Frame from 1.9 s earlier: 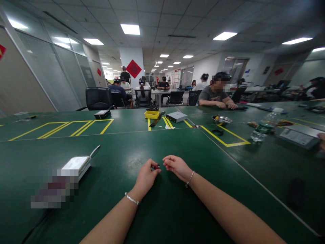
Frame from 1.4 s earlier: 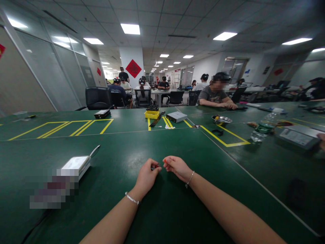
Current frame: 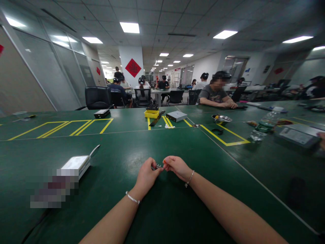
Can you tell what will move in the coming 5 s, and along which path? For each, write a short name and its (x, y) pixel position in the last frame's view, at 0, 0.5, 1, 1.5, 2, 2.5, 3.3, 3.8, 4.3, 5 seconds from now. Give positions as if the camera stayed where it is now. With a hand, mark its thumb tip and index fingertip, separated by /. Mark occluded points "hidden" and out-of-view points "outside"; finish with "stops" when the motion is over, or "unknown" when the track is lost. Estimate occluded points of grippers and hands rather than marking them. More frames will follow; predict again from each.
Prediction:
small orange plastic piece: (165, 165) (163, 163) (164, 163) (163, 164) (163, 163) (159, 163) (158, 163) hidden hidden hidden
left hand: (161, 169)/(156, 168) (160, 167)/(160, 165) (160, 167)/(161, 164) (160, 169)/(158, 166) (160, 168)/(159, 165) (158, 165)/(156, 165) (160, 168)/(158, 167) (161, 171)/(161, 165) (160, 171)/(161, 165) (160, 171)/(162, 161)
right hand: (165, 159)/(164, 163) (164, 165)/(163, 161) (165, 161)/(162, 162) (163, 164)/(163, 162) (164, 168)/(163, 162) (159, 169)/(155, 160) (161, 166)/(158, 160) (221, 147)/(218, 146) unknown

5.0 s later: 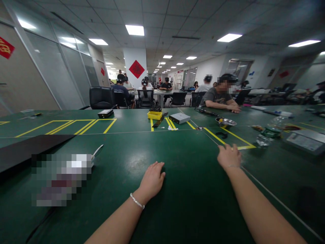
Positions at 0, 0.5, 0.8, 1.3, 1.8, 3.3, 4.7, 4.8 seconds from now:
small orange plastic piece: hidden hidden hidden (240, 161) (240, 161) (170, 166) (169, 172) (169, 172)
left hand: (164, 173)/(165, 164) (164, 175)/(166, 166) (164, 175)/(165, 167) (165, 172)/(167, 166) (159, 163)/(162, 161) (162, 170)/(162, 165) (162, 166)/(163, 170) (161, 165)/(162, 172)
right hand: (219, 151)/(216, 147) (235, 159)/(232, 157) (232, 154)/(230, 150) (167, 172)/(161, 170) (212, 151)/(213, 145) (171, 165)/(169, 162) (169, 172)/(168, 169) (169, 176)/(168, 171)

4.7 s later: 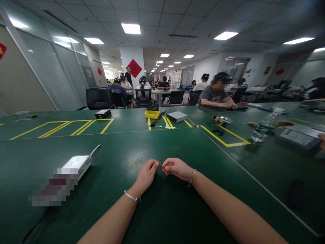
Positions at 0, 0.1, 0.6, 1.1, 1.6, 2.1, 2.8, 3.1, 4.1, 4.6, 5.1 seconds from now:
small orange plastic piece: (164, 169) (164, 169) (164, 164) (165, 166) (164, 164) (165, 164) (161, 161) (160, 161) (215, 159) (238, 157) (238, 157)
small silver metal piece: hidden hidden (156, 162) (159, 164) (159, 164) (159, 164) (159, 163) (157, 163) (211, 160) (235, 158) (235, 158)
left hand: (159, 164)/(159, 167) (158, 163)/(159, 169) (158, 165)/(159, 162) (159, 167)/(157, 163) (157, 164)/(161, 163) (160, 168)/(160, 164) (159, 166)/(159, 165) (157, 165)/(157, 165) (157, 167)/(157, 164) (162, 174)/(161, 162) (163, 176)/(163, 165)
right hand: (165, 170)/(164, 167) (166, 173)/(164, 168) (166, 166)/(163, 165) (166, 170)/(165, 164) (167, 165)/(164, 164) (167, 166)/(166, 162) (163, 163)/(159, 160) (162, 164)/(158, 160) (230, 151)/(227, 149) (167, 165)/(164, 155) (237, 156)/(237, 150)

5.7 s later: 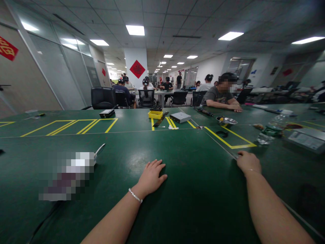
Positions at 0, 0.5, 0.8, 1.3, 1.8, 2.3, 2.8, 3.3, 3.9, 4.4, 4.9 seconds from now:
small orange plastic piece: (245, 159) (245, 159) (245, 159) (222, 158) (196, 157) (169, 155) (167, 162) (169, 160) (167, 163) stops
small silver metal piece: hidden hidden hidden (164, 170) (164, 164) (159, 163) (161, 162) (159, 165) (162, 163) stops
left hand: (166, 176)/(166, 165) (166, 168)/(166, 166) (165, 169)/(165, 169) (163, 164)/(164, 167) (162, 164)/(163, 166) (162, 167)/(159, 164) (159, 162)/(161, 162) (162, 168)/(158, 166) (160, 162)/(163, 164) (162, 167)/(160, 165) (163, 168)/(161, 166)
right hand: (240, 156)/(237, 153) (190, 154)/(184, 152) (167, 174)/(159, 168) (224, 151)/(227, 148) (234, 157)/(231, 155) (170, 152)/(169, 154) (169, 159)/(170, 161) (169, 156)/(168, 160) (168, 163)/(167, 161) stops

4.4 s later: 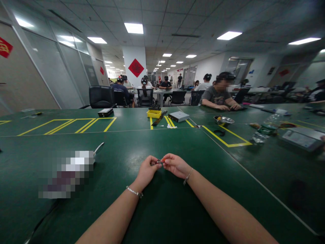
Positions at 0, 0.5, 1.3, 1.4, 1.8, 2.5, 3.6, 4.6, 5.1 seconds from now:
right hand: (166, 162)/(165, 159) (166, 160)/(166, 159) (166, 157)/(165, 160) (164, 158)/(164, 160) (161, 159)/(162, 160) (160, 160)/(157, 164) (232, 149)/(232, 146) (236, 159)/(232, 157) (236, 154)/(234, 152)

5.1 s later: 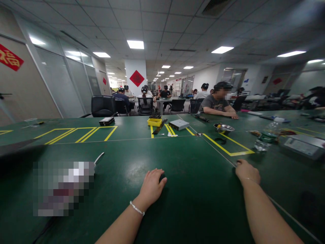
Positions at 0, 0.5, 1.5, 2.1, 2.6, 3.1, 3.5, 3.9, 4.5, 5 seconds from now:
small orange plastic piece: hidden (244, 169) hidden (169, 173) stops
small silver metal piece: hidden hidden (159, 168) (161, 172) (161, 170) (161, 175) (162, 170) (160, 170) (162, 172) (161, 172)
left hand: (165, 179)/(165, 172) (164, 175)/(165, 171) (158, 168)/(161, 171) (163, 175)/(161, 173) (162, 172)/(162, 172) (162, 178)/(161, 175) (160, 172)/(161, 171) (159, 170)/(162, 171) (162, 175)/(162, 173) (159, 169)/(162, 177)
right hand: (239, 164)/(238, 162) (177, 169)/(175, 167) (233, 165)/(229, 162) (169, 169)/(167, 172) (169, 169)/(168, 172) (169, 169)/(168, 172) (169, 175)/(168, 173) (170, 168)/(169, 174) (169, 173)/(169, 173) (169, 172)/(168, 174)

